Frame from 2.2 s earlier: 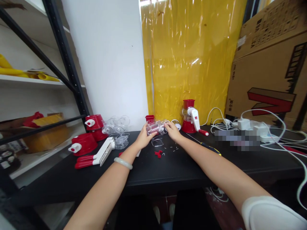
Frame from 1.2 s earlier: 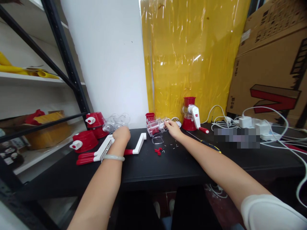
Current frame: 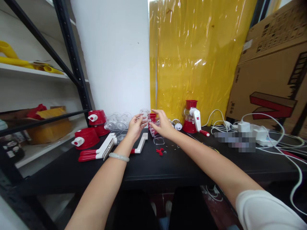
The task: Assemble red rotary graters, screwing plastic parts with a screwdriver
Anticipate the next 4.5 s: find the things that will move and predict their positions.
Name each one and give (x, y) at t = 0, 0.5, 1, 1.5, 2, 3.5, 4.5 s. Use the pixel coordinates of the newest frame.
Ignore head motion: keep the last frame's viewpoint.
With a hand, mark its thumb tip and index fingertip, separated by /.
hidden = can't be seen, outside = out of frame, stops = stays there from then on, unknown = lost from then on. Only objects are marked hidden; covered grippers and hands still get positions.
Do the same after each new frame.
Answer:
clear plastic grater housing: (155, 130) (155, 130) (155, 130) (155, 130) (155, 130) (158, 127) (160, 126)
small clear plastic mounting piece: (143, 118) (145, 118) (143, 125) (144, 118) (145, 119) (154, 123) hidden
left hand: (143, 116)/(142, 116) (143, 115)/(142, 115) (145, 119)/(146, 118) (140, 114)/(143, 114) (142, 115)/(144, 114) (158, 134)/(153, 118) (161, 135)/(155, 120)
right hand: (151, 123)/(152, 110) (145, 125)/(142, 109) (146, 126)/(143, 122) (145, 119)/(145, 116) (144, 123)/(141, 115) (155, 123)/(151, 121) (161, 123)/(157, 121)

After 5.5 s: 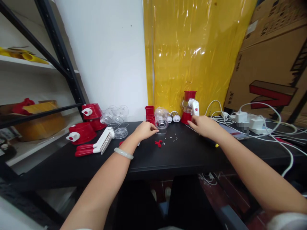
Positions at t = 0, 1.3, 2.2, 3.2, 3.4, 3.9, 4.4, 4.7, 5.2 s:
black and yellow screwdriver: (200, 134) (195, 128) (185, 126) (186, 126) (186, 126) (186, 121) (183, 120) stops
small metal screw: hidden hidden (160, 133) (162, 133) (161, 132) (158, 124) (156, 121) stops
left hand: (159, 131)/(158, 131) (165, 138)/(169, 137) (158, 136)/(159, 135) (163, 136)/(160, 136) (161, 135)/(160, 135) (157, 123)/(156, 124) (155, 118)/(155, 122) stops
right hand: (189, 122)/(192, 123) (203, 127)/(203, 127) (192, 124)/(192, 124) (193, 123)/(194, 123) (193, 123)/(194, 124) (194, 119)/(195, 119) (192, 118)/(192, 119) stops

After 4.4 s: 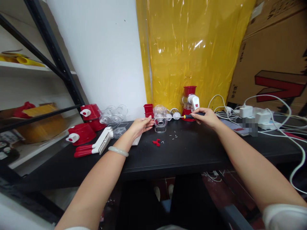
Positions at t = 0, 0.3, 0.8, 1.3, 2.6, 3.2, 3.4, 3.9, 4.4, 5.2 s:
black and yellow screwdriver: (181, 118) (181, 118) (182, 118) (181, 119) (181, 118) (187, 112) (192, 106) (195, 103) (195, 104) (203, 107)
small metal screw: (153, 119) (153, 119) (153, 119) (154, 121) (155, 120) (159, 114) (165, 105) (166, 100) (166, 103) hidden
left hand: (152, 116)/(153, 121) (152, 116)/(153, 121) (153, 117)/(154, 123) (156, 119)/(154, 124) (156, 119)/(154, 124) (155, 117)/(148, 109) (164, 127)/(151, 107) (167, 121)/(154, 109) (166, 126)/(154, 112) (159, 129)/(153, 109)
right hand: (191, 115)/(192, 116) (191, 115)/(192, 115) (191, 115)/(192, 116) (190, 116)/(191, 117) (189, 117)/(191, 116) (197, 109)/(199, 109) (205, 104)/(207, 105) (211, 99)/(214, 102) (210, 100)/(213, 102) (227, 93)/(225, 101)

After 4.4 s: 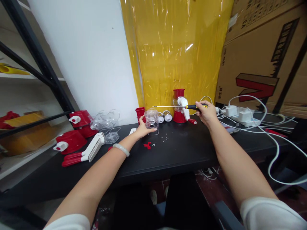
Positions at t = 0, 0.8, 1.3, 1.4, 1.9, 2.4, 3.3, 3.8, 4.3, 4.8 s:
black and yellow screwdriver: (183, 107) (191, 109) (188, 112) (187, 112) (187, 113) (185, 114) (185, 114) (184, 115) (181, 116) (179, 116)
left hand: (157, 129)/(145, 116) (151, 132)/(143, 113) (150, 132)/(143, 114) (150, 132)/(143, 114) (150, 132)/(143, 114) (150, 132)/(144, 114) (150, 132)/(145, 115) (150, 133)/(145, 116) (146, 135)/(144, 117) (145, 135)/(144, 118)
right hand: (196, 103)/(199, 104) (210, 96)/(210, 103) (205, 98)/(206, 103) (204, 98)/(206, 104) (203, 99)/(205, 104) (201, 100)/(203, 105) (200, 100)/(202, 105) (198, 101)/(201, 105) (193, 102)/(196, 107) (192, 104)/(194, 108)

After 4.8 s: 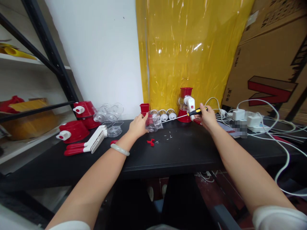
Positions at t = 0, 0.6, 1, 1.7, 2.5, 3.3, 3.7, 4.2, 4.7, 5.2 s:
right hand: (200, 103)/(201, 108) (199, 104)/(200, 109) (199, 106)/(199, 108) stops

